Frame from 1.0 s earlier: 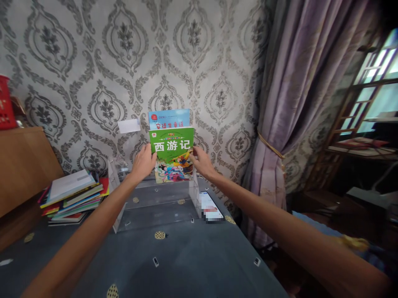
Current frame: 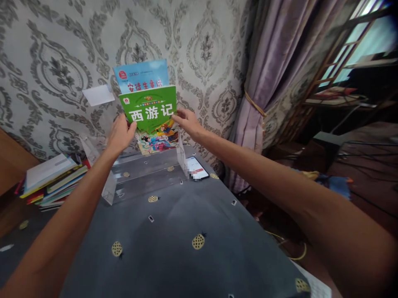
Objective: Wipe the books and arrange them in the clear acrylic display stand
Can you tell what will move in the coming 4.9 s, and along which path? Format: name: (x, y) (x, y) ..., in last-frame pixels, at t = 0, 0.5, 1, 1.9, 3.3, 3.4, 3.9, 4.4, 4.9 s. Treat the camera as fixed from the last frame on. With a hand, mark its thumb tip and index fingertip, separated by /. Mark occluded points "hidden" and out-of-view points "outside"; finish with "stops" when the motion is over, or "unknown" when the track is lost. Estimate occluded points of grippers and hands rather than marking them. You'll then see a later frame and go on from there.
white instruction booklet: (49, 172) (49, 172) (49, 172) (47, 172) (109, 239) (109, 240) (157, 233) (169, 231) (164, 231)
left hand: (134, 122)/(131, 122) (135, 128)/(131, 123) (126, 147)/(121, 134) (47, 186)/(50, 182) (94, 242)/(96, 230) (87, 242)/(86, 232) (139, 246)/(137, 240) (147, 240)/(145, 229) (144, 235)/(146, 225)
right hand: (170, 115)/(170, 112) (174, 123)/(171, 120) unknown

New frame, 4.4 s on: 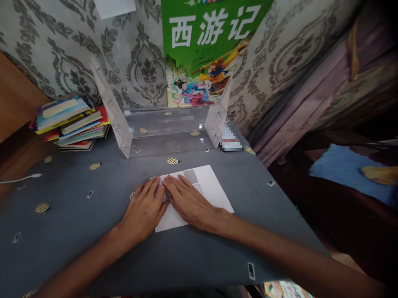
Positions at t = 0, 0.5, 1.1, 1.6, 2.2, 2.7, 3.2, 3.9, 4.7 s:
white instruction booklet: (192, 196) (186, 195) (186, 194) (187, 194) (185, 195) (186, 194) (191, 197) (181, 182) (180, 181)
left hand: (166, 199)/(164, 188) (163, 194)/(165, 184) (162, 187)/(164, 179) (151, 193)/(160, 185) (157, 206)/(166, 200) (186, 210)/(198, 207) (205, 185)/(218, 182) (177, 213)/(199, 217) (155, 207)/(168, 198)
right hand: (171, 197)/(160, 185) (203, 183)/(199, 171) (203, 183)/(198, 171) (205, 183)/(198, 173) (205, 183)/(198, 174) (205, 182)/(198, 173) (219, 168)/(208, 157) (209, 181)/(202, 167) (159, 232)/(159, 198)

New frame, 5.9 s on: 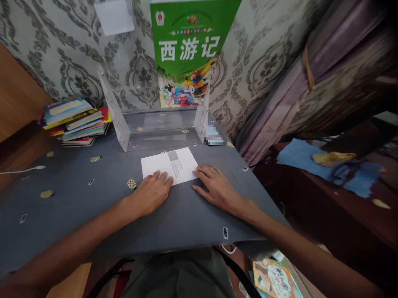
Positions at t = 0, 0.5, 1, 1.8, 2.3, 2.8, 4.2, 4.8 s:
white instruction booklet: (170, 167) (166, 163) (176, 158) (170, 144) (169, 143) (173, 130) (182, 62) (183, 72)
left hand: (166, 189)/(169, 184) (164, 184)/(177, 171) (166, 166)/(171, 168) (157, 148)/(161, 146) (155, 151)/(158, 150) (157, 139)/(160, 132) (160, 72)/(163, 72) (162, 80)/(162, 79)
right hand: (193, 186)/(191, 175) (176, 177)/(172, 159) (192, 146)/(184, 154) (186, 154)/(193, 162) (188, 154)/(191, 162) (190, 143)/(193, 151) (201, 78)/(202, 85) (205, 72)/(203, 75)

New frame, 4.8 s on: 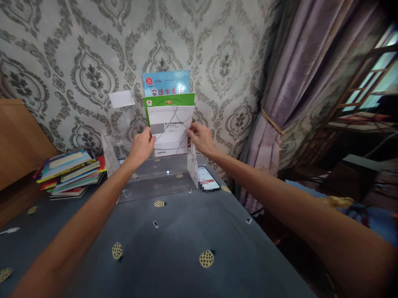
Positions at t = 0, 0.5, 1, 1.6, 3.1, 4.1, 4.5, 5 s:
blue little carp picture book: (65, 162) (65, 162) (65, 162) (65, 162) (58, 172) (82, 245) (128, 247) (178, 232)
left hand: (154, 137)/(154, 136) (155, 137)/(154, 137) (155, 138)/(153, 136) (141, 146)/(141, 144) (63, 189)/(71, 173) (67, 232)/(68, 217) (99, 248)/(99, 234) (148, 228)/(149, 222)
right hand: (188, 131)/(187, 133) (190, 131)/(190, 130) (191, 132)/(192, 132) (191, 138)/(194, 137) (166, 210)/(171, 221) (168, 213)/(171, 223) (176, 209)/(174, 211) (165, 238)/(159, 229)

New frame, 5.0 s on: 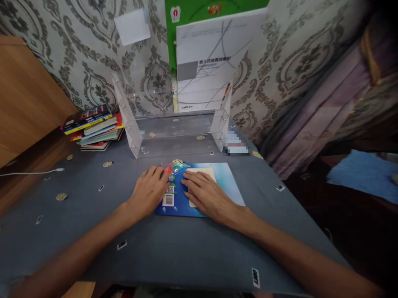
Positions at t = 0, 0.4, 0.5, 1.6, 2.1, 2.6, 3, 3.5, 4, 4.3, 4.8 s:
left hand: (167, 182)/(168, 177) (167, 179)/(170, 173) (166, 180)/(169, 174) (155, 167)/(160, 161) (154, 168)/(159, 160) (163, 179)/(164, 166) (172, 187)/(176, 178) (204, 226)/(212, 212) (224, 189)/(236, 185) (216, 178)/(224, 174) (173, 172)/(176, 165)
right hand: (184, 191)/(178, 184) (175, 190)/(169, 178) (168, 189)/(166, 173) (193, 183)/(188, 173) (164, 215)/(155, 205) (189, 237)/(177, 214) (242, 232)/(228, 208) (250, 231)/(235, 213) (258, 232)/(244, 219) (259, 232)/(244, 218) (240, 214)/(231, 208)

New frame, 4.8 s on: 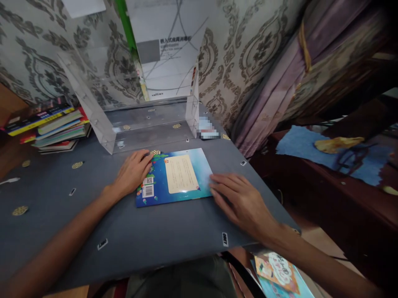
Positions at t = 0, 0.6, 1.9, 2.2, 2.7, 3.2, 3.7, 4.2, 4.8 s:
blue little carp picture book: (177, 175) (176, 176) (134, 156) (141, 172) (156, 184) (158, 184) stops
left hand: (150, 163)/(154, 156) (162, 192)/(156, 168) (93, 161)/(106, 173) (112, 171)/(126, 175) (133, 182)/(127, 192) (137, 169)/(140, 163) (138, 168)/(140, 164) (145, 162)/(157, 154) (156, 168)/(175, 164)
right hand: (210, 190)/(204, 186) (172, 165)/(170, 156) (162, 185)/(153, 182) (162, 192)/(156, 184) (173, 191)/(173, 181) (159, 168)/(152, 164) (171, 152)/(163, 151) (173, 145)/(166, 141) (173, 142)/(167, 141)

